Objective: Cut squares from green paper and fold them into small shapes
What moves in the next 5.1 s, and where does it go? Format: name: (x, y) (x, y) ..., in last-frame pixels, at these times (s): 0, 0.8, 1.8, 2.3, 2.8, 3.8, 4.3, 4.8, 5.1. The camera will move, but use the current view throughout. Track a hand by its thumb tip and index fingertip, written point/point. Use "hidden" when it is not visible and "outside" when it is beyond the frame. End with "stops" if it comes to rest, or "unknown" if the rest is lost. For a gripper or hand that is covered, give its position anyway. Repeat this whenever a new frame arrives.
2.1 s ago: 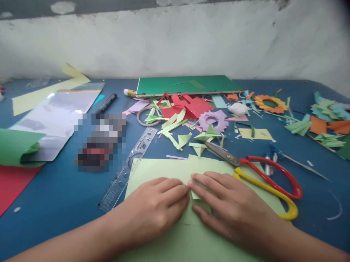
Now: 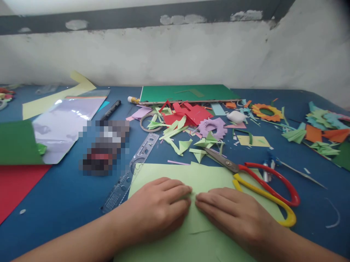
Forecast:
small light green folded paper: (193, 199) (194, 201) (193, 199) (194, 198) (195, 200) (196, 218) (192, 202) (195, 204) (195, 203)
left hand: (187, 208)/(191, 206) (190, 210)/(190, 208) (190, 210)/(193, 209) (191, 211)/(194, 208) (190, 216)/(189, 216) (189, 226)/(193, 220) (188, 209)/(190, 211) (190, 203)/(191, 207) (189, 204)/(193, 207)
right hand: (209, 212)/(196, 206) (203, 208)/(197, 210) (207, 211)/(196, 207) (207, 214)/(196, 208) (203, 215)/(196, 210) (204, 236)/(198, 224) (203, 209)/(206, 220) (203, 203)/(204, 215) (203, 202)/(207, 215)

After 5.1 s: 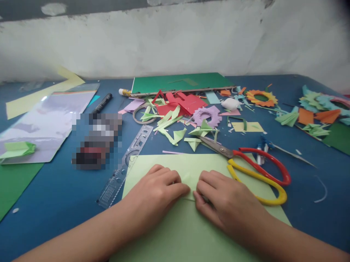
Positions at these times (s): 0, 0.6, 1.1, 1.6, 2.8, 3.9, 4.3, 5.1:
small light green folded paper: (190, 190) (190, 189) (190, 189) (195, 188) (191, 188) (204, 222) (210, 197) (197, 202)
left hand: (184, 191)/(188, 194) (183, 190)/(188, 195) (181, 191)/(188, 196) (186, 209)/(190, 204) (182, 197)/(176, 201) (198, 220)/(198, 223) (185, 201)/(186, 210) (189, 224)/(186, 217)
right hand: (197, 188)/(202, 201) (199, 187)/(209, 197) (199, 185)/(207, 196) (208, 183)/(204, 185) (200, 200)/(199, 200) (214, 217)/(205, 221) (228, 188)/(224, 194) (212, 214)/(207, 201)

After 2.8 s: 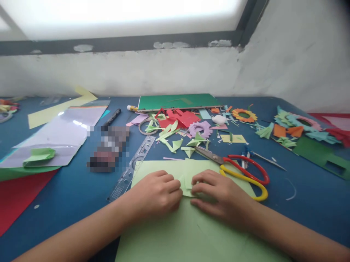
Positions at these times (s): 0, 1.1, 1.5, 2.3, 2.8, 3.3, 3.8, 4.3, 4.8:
small light green folded paper: (187, 187) (196, 209) (201, 190) (192, 197) (187, 200) (187, 195) (186, 195) stops
left hand: (180, 194)/(175, 198) (192, 207)/(192, 211) (182, 191)/(183, 199) (185, 215)/(183, 211) (183, 208)/(181, 207) (184, 205)/(183, 208) (180, 201)/(182, 204) (176, 205)/(181, 207) (176, 211)/(182, 209)
right hand: (194, 196)/(194, 197) (203, 204)/(196, 207) (214, 183)/(211, 188) (203, 205)/(199, 195) (195, 207)/(190, 201) (194, 201)/(193, 206) (192, 194)/(197, 199) (192, 194)/(197, 199) (191, 193)/(199, 198)

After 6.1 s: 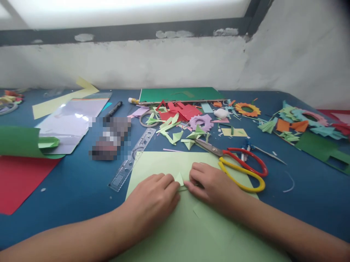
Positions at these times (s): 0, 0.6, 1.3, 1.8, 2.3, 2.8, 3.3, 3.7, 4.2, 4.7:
small light green folded paper: (181, 182) (182, 185) (181, 184) (184, 184) (183, 185) (187, 185) (183, 186) (181, 188) (179, 192) (180, 183)
left hand: (174, 193)/(172, 198) (171, 190)/(174, 197) (172, 186)/(168, 191) (180, 201)/(180, 198) (171, 211)/(181, 200) (175, 204)/(185, 193) (167, 201)/(170, 202) (169, 195)/(172, 198) (174, 206)/(176, 194) (173, 194)/(176, 183)
right hand: (186, 181)/(194, 187) (190, 189)/(197, 193) (189, 182)/(195, 189) (191, 184)/(192, 188) (195, 196)/(189, 196) (195, 198)/(198, 200) (194, 191)/(203, 199) (191, 193)/(182, 193) (191, 197)/(185, 195) (190, 186)/(183, 177)

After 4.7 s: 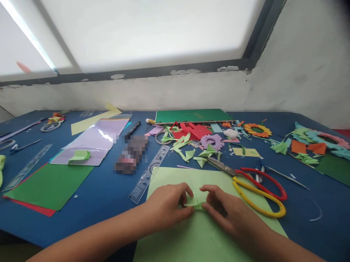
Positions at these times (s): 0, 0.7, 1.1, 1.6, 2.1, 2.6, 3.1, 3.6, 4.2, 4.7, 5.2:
small light green folded paper: (196, 200) (198, 199) (197, 199) (201, 193) (201, 207) (201, 219) (199, 219) (197, 221) (197, 216) (196, 218) (197, 219)
left hand: (190, 211)/(192, 199) (193, 209)/(191, 199) (188, 210)/(192, 204) (194, 201)/(196, 190) (191, 206)/(197, 211) (191, 218)/(193, 224) (185, 215)/(189, 212) (184, 213)/(191, 214) (181, 206)/(186, 213) (186, 215)/(185, 220) (186, 211)/(184, 215)
right hand: (206, 203)/(199, 194) (205, 204)/(199, 190) (207, 208)/(198, 196) (212, 198)/(209, 201) (213, 214)/(205, 215) (212, 217)/(209, 221) (210, 217)/(203, 211) (209, 217)/(208, 218) (209, 209)/(201, 212) unknown

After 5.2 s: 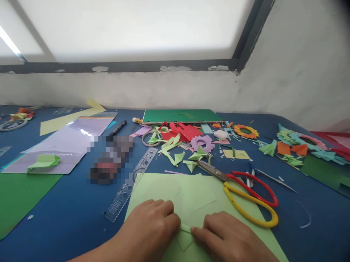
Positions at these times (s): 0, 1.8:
small light green folded paper: (185, 236) (193, 227)
left hand: (173, 225)/(170, 232) (195, 239)/(197, 228)

